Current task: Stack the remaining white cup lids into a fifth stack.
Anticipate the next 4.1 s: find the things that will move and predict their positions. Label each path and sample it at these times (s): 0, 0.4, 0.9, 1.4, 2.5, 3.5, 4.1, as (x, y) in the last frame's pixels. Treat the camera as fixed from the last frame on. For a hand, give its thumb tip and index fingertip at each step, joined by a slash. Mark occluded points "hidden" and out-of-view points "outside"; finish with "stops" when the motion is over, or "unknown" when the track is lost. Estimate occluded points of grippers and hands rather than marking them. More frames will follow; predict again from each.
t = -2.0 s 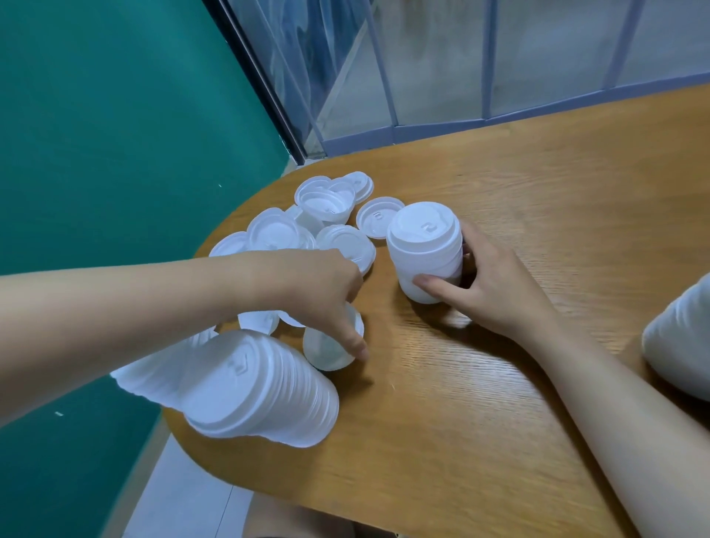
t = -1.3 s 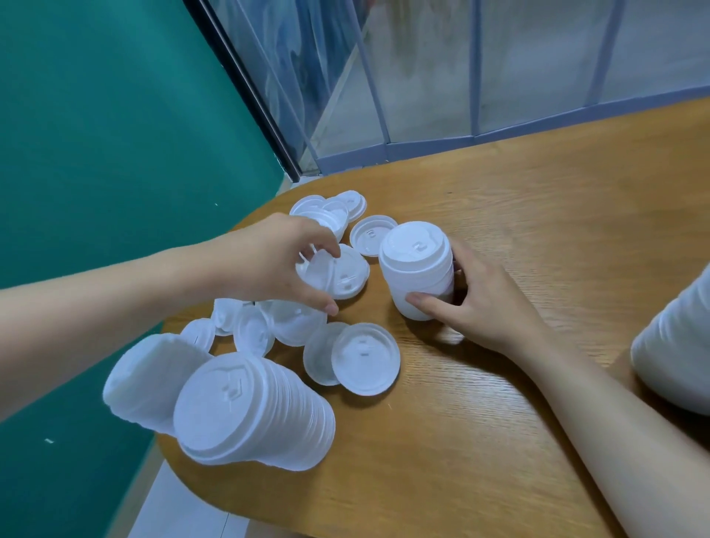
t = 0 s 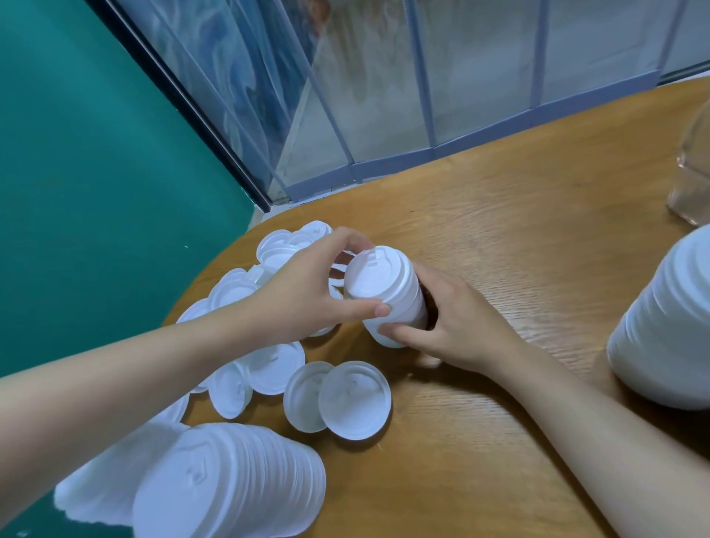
white cup lid: (355, 399) (355, 399) (358, 400) (349, 334) (383, 251) (380, 259) (380, 259)
left hand: (389, 308)/(376, 253) (336, 339)/(324, 307) (352, 450)/(389, 358) (357, 369)/(375, 303) (394, 284)/(371, 239) (324, 389)/(342, 315) (333, 399)/(344, 367)
right hand: (383, 327)/(386, 270) (385, 325)/(391, 270) (388, 307)/(407, 253) (389, 310)/(404, 257) (387, 311)/(398, 264) (386, 314)/(400, 270) (385, 315)/(397, 264)

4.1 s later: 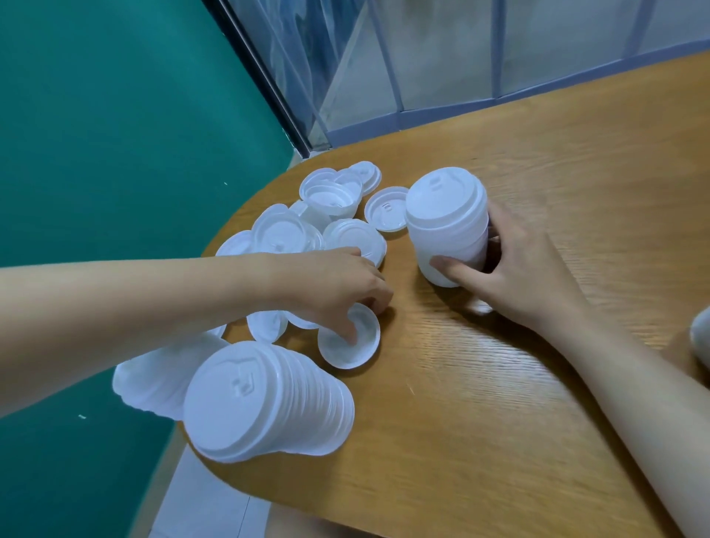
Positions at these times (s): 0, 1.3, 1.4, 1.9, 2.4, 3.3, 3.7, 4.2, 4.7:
tall stack of white lids: (270, 403) (270, 403) (270, 403) (270, 403) (270, 403) (269, 409) (365, 408) (610, 374) (682, 337)
tall stack of white lids: (161, 377) (161, 377) (161, 377) (161, 377) (161, 377) (236, 360) (297, 360) (462, 317) (508, 306)
white cup lid: (348, 336) (434, 151) (436, 176) (445, 197) (440, 193) stops
left hand: (368, 341)/(382, 312) (402, 164)/(440, 134) (410, 192)/(447, 157) (439, 216)/(450, 185) (378, 191)/(382, 143) (252, 450)/(219, 382) (302, 449)/(271, 394) (479, 421)/(435, 343) (520, 406)/(495, 339)
right hand: (437, 262)/(456, 210) (435, 262)/(449, 214) (434, 262)/(449, 210) (437, 260)/(451, 208) (436, 284)/(475, 202) (274, 473)/(304, 403) (358, 472)/(395, 428) (547, 440)/(605, 421) (608, 414)/(652, 408)

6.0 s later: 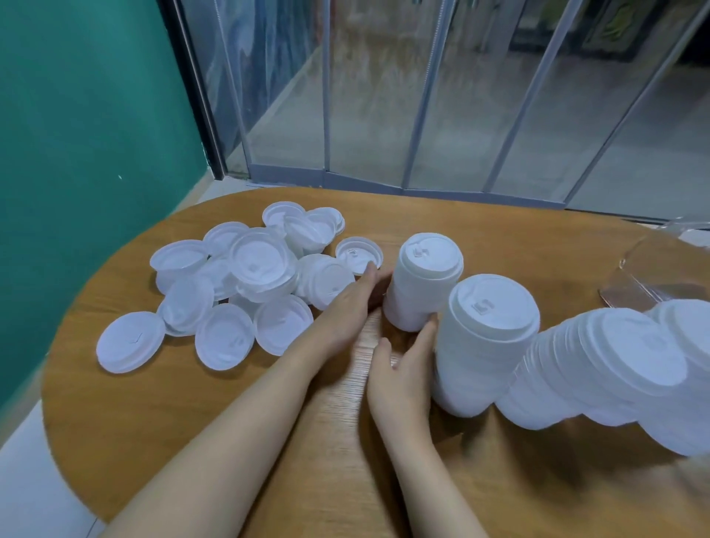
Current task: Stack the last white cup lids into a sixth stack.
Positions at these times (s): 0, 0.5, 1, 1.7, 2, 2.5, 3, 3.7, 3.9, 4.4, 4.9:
short stack of white lids: (422, 283) (368, 350) (353, 379) (341, 374) (341, 377) (342, 381) (342, 381) (343, 383) (342, 376) (341, 370) (342, 369)
white cup lid: (430, 254) (370, 319) (354, 348) (337, 347) (338, 348) (338, 352) hidden hidden hidden hidden hidden
white cup lid: (224, 336) (224, 336) (227, 329) (232, 348) (217, 354) (239, 318) (331, 338) (334, 344) stops
white cup lid: (261, 258) (261, 258) (261, 258) (261, 258) (261, 258) (261, 258) (261, 258) (261, 258) (261, 258) (253, 259) (232, 298)
left hand: (374, 267)/(409, 275) (316, 368)/(343, 348) (271, 389)/(259, 343) (262, 370)/(213, 306) (248, 367)/(205, 321) (279, 363)/(197, 288) (354, 386)/(313, 325) (350, 401)/(301, 314) (250, 336)/(241, 310) (264, 305)/(254, 297) (236, 312)/(225, 295)
right hand: (388, 335)/(441, 305) (367, 417)/(382, 361) (337, 437)/(351, 357) (335, 440)/(338, 368) (334, 439)/(339, 366) (331, 436)/(335, 361) (335, 431)/(335, 362) (335, 429)/(336, 352) (334, 430)/(339, 353) (335, 436)/(335, 349) (338, 435)/(336, 355)

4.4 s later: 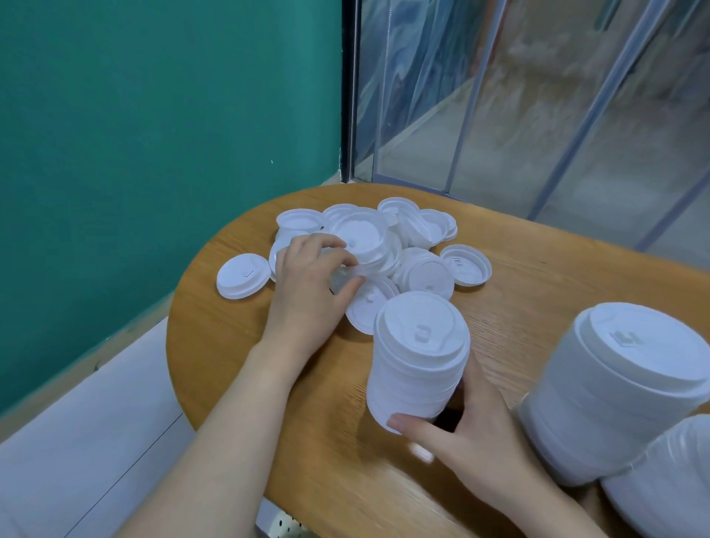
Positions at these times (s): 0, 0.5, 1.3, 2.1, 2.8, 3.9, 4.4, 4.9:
short stack of white lids: (417, 362) (418, 362) (423, 388) (424, 394) (429, 404) (435, 407) (435, 411) (430, 410)
white cup lid: (361, 235) (333, 260) (430, 348) (435, 357) (433, 372) (441, 382) (441, 382) hidden
white cup lid: (369, 305) (369, 305) (369, 305) (369, 305) (369, 305) (363, 301) (386, 306) (439, 375)
left hand: (358, 279)/(352, 268) (334, 271)/(329, 255) (414, 298)/(395, 341) (427, 325)/(436, 325) (404, 326)/(417, 332) (386, 307)/(364, 269) (423, 356)/(354, 267) (449, 433)/(421, 330)
right hand: (390, 428)/(417, 340) (393, 431)/(415, 347) (403, 458)/(420, 355) (403, 454)/(421, 345) (405, 449)/(436, 354) (416, 445)/(440, 344) (414, 439)/(432, 346) (411, 439)/(437, 342)

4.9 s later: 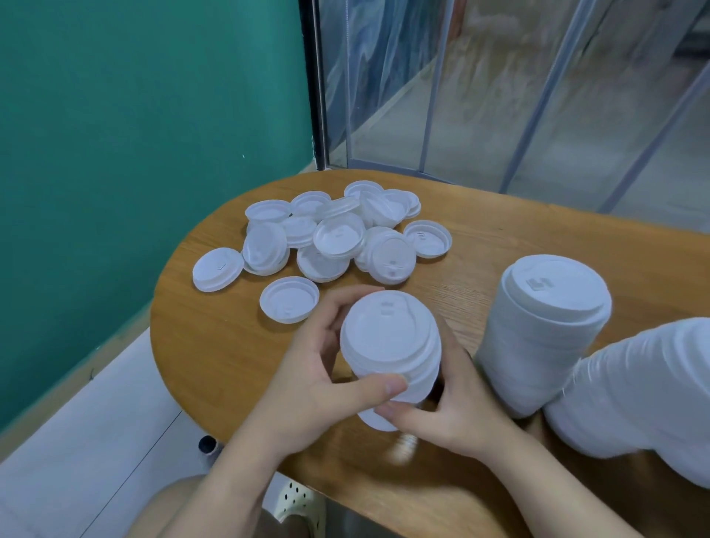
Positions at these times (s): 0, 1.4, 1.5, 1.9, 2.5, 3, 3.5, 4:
white cup lid: (290, 300) (290, 299) (291, 299) (283, 297) (292, 291) (291, 285) (290, 264) (397, 323)
left hand: (398, 378)/(374, 296) (312, 310)/(282, 269) (322, 317)/(293, 283) (310, 303)/(282, 263) (310, 309)/(283, 251) (286, 292)/(283, 240) (277, 277)/(271, 248) (395, 365)/(363, 299)
right hand: (375, 392)/(394, 307) (381, 412)/(401, 317) (380, 412)/(399, 322) (376, 403)/(396, 308) (379, 408)/(391, 314) (377, 408)/(389, 318) (377, 404)/(386, 317) (374, 390)/(388, 307)

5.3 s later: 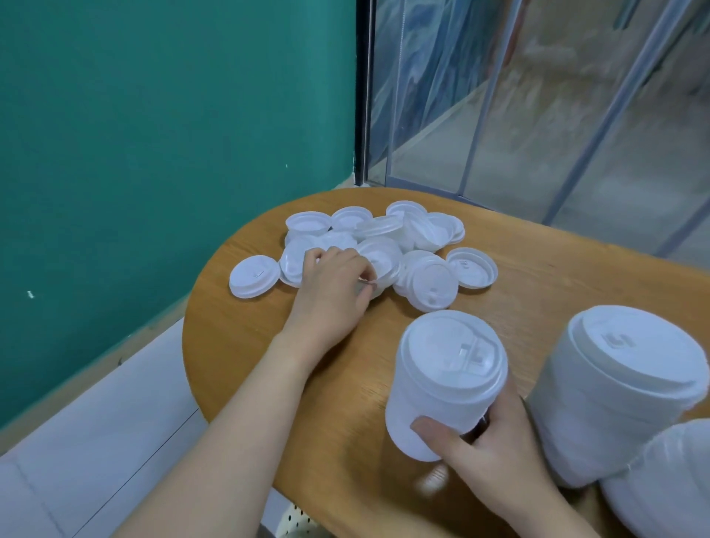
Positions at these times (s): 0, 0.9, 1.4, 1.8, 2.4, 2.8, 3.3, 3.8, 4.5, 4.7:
white cup lid: (377, 261) (414, 301) (443, 336) (451, 345) (453, 347) (453, 347) (453, 347) (453, 347) hidden hidden
white cup lid: hidden hidden (380, 266) (380, 266) (375, 269) (360, 275) (351, 288) (431, 271) (449, 332) (455, 340)
left hand: (370, 280)/(370, 278) (387, 283)/(373, 288) (414, 308)/(417, 320) (429, 315)/(427, 321) (376, 293)/(372, 274) (360, 297)/(358, 294) (360, 310)/(339, 311) (395, 237)/(392, 245) (420, 294)/(423, 303) (429, 300)/(435, 308)
right hand: (410, 432)/(444, 338) (412, 423)/(439, 340) (413, 418)/(441, 337) (414, 422)/(440, 340) (414, 426)/(441, 338) (411, 424)/(438, 339) (414, 427)/(438, 339) (413, 425)/(441, 337) (408, 417)/(444, 332) (408, 417)/(441, 334)

